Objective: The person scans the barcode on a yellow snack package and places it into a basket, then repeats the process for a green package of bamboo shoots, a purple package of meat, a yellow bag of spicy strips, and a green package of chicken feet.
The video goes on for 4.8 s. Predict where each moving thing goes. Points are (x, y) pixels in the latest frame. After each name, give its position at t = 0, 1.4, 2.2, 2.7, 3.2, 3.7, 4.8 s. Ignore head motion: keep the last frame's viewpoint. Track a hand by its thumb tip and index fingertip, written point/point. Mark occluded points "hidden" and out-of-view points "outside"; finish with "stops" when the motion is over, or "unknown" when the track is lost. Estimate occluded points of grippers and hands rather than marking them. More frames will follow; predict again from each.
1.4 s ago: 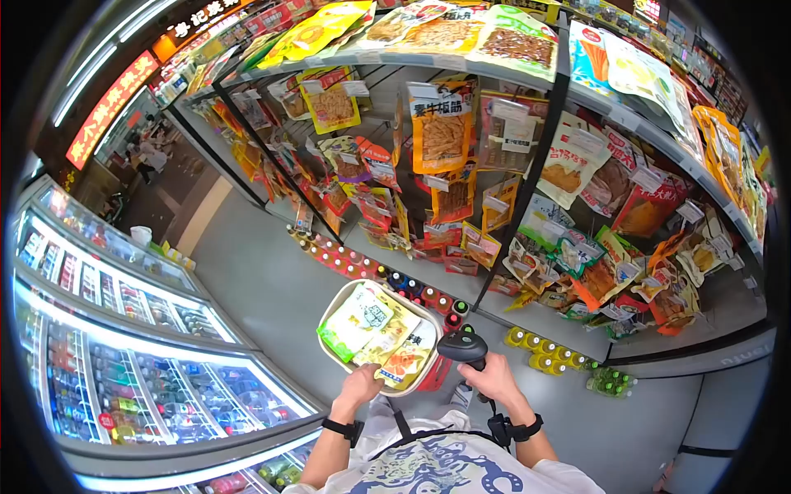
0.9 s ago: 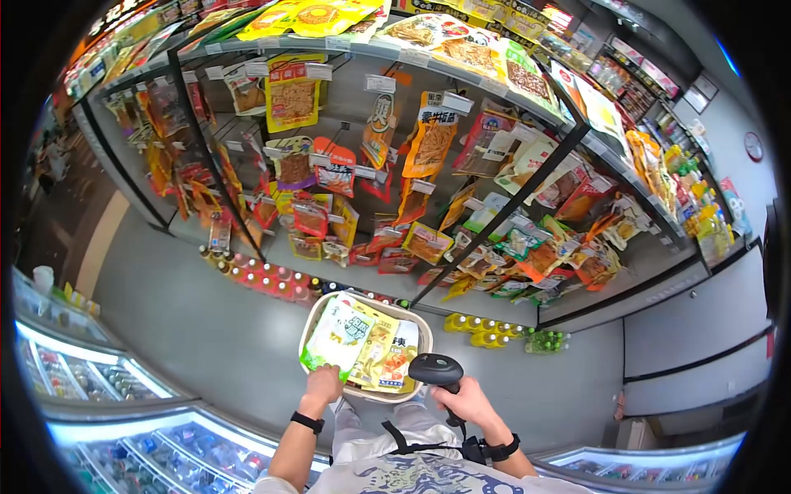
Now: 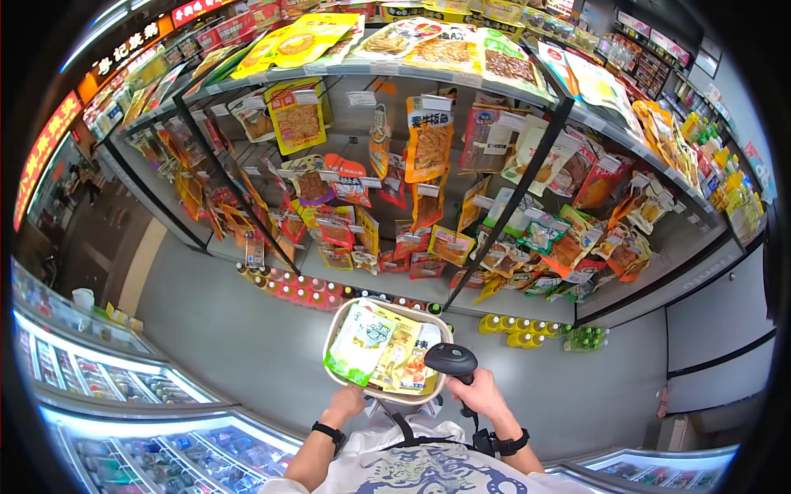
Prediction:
black handheld barcode scanner: (452, 362) (342, 362) (361, 351) (296, 342) (200, 313) (203, 265) (179, 221)
left hand: (364, 401)/(361, 389) (305, 363)/(311, 358) (272, 376)/(276, 364) (253, 358)/(257, 353) (195, 339)/(197, 335) (193, 320)/(195, 314) (171, 279)/(175, 273)
right hand: (449, 381)/(454, 383) (328, 377)/(334, 377) (352, 368)/(355, 367) (286, 354)/(290, 358) (191, 323)/(200, 327) (195, 277)/(204, 283) (172, 230)/(177, 233)

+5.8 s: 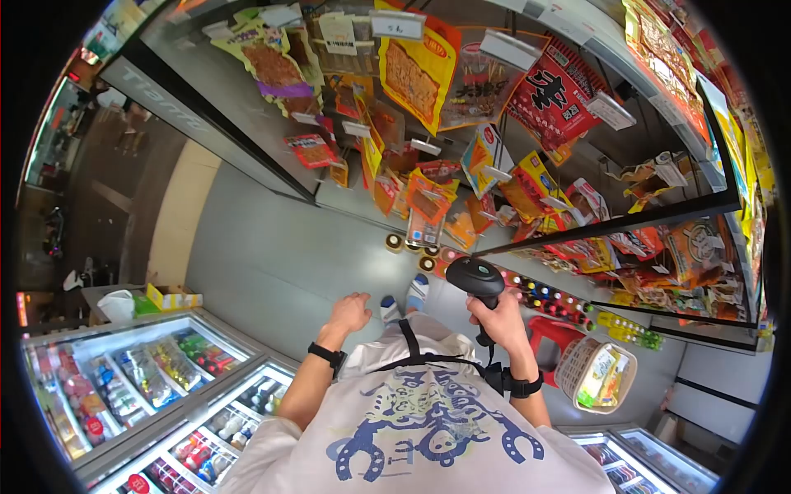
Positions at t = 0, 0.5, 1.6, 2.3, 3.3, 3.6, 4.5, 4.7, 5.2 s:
black handheld barcode scanner: (477, 279) (494, 243) (401, 232) (430, 236) (380, 254) (416, 292) (494, 463) (501, 467) (542, 481)
yellow and purple meat snack package: (274, 67) (274, 67) (274, 67) (273, 62) (271, 153) (305, 171) (490, 371) (510, 400) (578, 393)
left hand: (367, 313)/(366, 297) (359, 278)/(355, 262) (278, 129)/(282, 117) (263, 79)/(262, 72) (258, 160)/(267, 146) (287, 170)/(300, 153) (504, 361)/(517, 371) (530, 398)/(531, 409) (580, 402)/(571, 418)
right hand: (470, 300)/(472, 301) (488, 263)/(487, 263) (381, 251)/(386, 251) (409, 251)/(413, 251) (359, 272)/(364, 275) (392, 307)/(396, 308) (475, 463)/(476, 459) (484, 467)/(486, 462) (523, 481)/(532, 477)

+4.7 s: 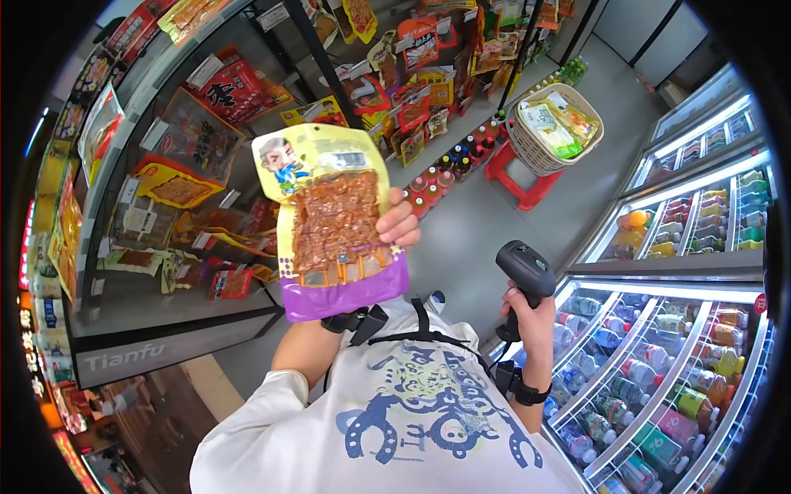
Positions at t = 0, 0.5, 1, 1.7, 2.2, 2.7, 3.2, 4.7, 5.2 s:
black handheld barcode scanner: (526, 272) (559, 227) (536, 152) (521, 128) (512, 123) (503, 99) (494, 92) (662, 211) (671, 200)
yellow and purple meat snack package: (334, 222) (408, 151) (433, 102) (426, 89) (422, 82) (419, 67) (420, 65) (547, 154) (565, 123)
left hand: (377, 200)/(392, 203) (448, 143)/(470, 159) (459, 88)/(491, 120) (458, 80)/(486, 111) (455, 80)/(482, 103) (446, 58)/(472, 84) (445, 58)/(472, 79) (538, 143)/(540, 147) (561, 119)/(558, 120)
right hand: (511, 290)/(509, 284) (536, 251)/(540, 237) (512, 170)/(520, 154) (494, 141)/(507, 127) (482, 141)/(501, 118) (477, 109)/(491, 101) (472, 100)/(481, 94) (653, 214)/(651, 211) (660, 198)/(660, 197)

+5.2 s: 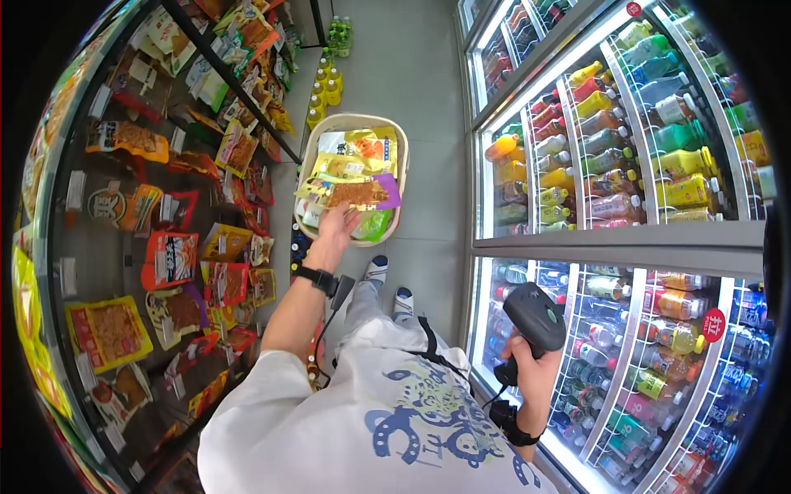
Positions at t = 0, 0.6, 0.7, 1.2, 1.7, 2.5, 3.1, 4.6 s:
black handheld barcode scanner: (535, 319) (540, 322) (540, 319) (551, 269) (523, 191) (350, 388) (318, 450) (257, 448)
yellow and purple meat snack package: (352, 193) (362, 156) (361, 155) (361, 153) (354, 158) stops
left hand: (345, 203)/(343, 199) (355, 168)/(354, 167) (354, 170)/(351, 167) (354, 154)/(348, 158) (333, 264)/(331, 260) (369, 378)/(371, 375) (380, 406)/(382, 404) (379, 428)/(379, 425)
right hand: (515, 337)/(516, 327) (518, 336)/(526, 320) (518, 333)/(526, 318) (537, 284)/(537, 274) (523, 217)/(518, 214) (370, 404)/(372, 396) (337, 457)/(334, 448) (276, 453)/(274, 445)

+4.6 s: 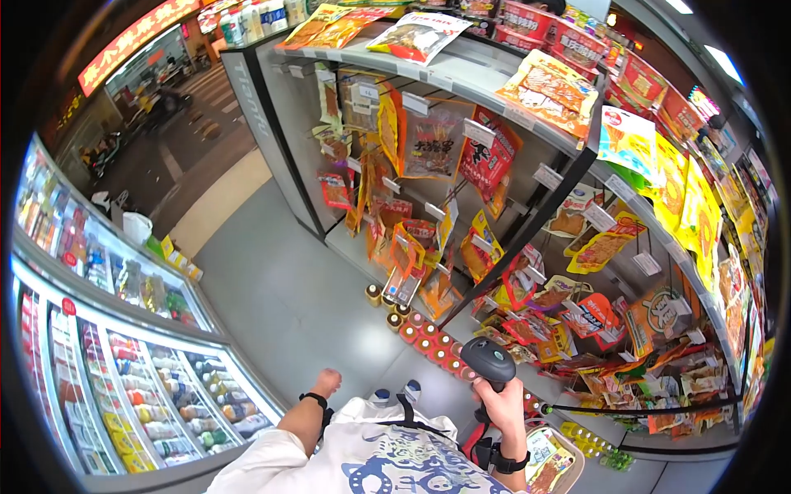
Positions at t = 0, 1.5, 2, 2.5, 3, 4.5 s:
black handheld barcode scanner: (489, 362) (338, 319) (372, 347) (493, 432) (537, 464) outside
left hand: (339, 374)/(340, 375) (283, 361)/(286, 361) (303, 344)/(307, 344) (353, 363)/(354, 362) (429, 368)/(430, 365) (471, 411)/(468, 406)
right hand: (478, 381)/(479, 378) (324, 340)/(336, 334) (354, 365)/(366, 363) (476, 445)/(476, 442) (521, 471)/(522, 468) outside

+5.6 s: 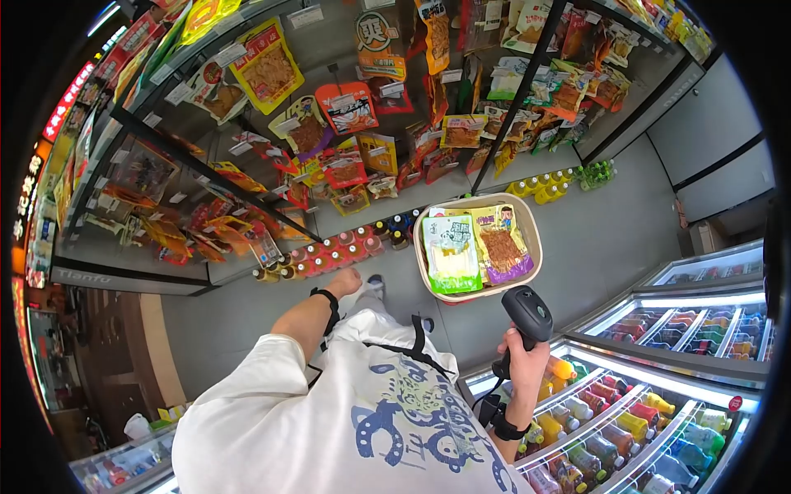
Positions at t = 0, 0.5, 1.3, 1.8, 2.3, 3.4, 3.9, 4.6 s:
black handheld barcode scanner: (528, 315) (524, 302) (490, 304) (516, 308) (549, 279) (526, 251) (546, 264) (569, 267)
bright yellow bag of spicy strips: (218, 10) (218, 10) (218, 10) (218, 10) (218, 10) outside outside (403, 39)
left hand: (357, 281)/(358, 279) (365, 269)/(365, 268) (363, 282)/(364, 280) (379, 275)/(378, 275) (331, 196)/(330, 188) outside outside (401, 22)/(430, 32)
right hand: (512, 329)/(512, 327) (507, 316)/(507, 313) (472, 317)/(475, 315) (504, 325)/(505, 323) (540, 295)/(540, 301) (507, 266)/(507, 267) (530, 276)/(528, 277) (545, 285)/(548, 262)

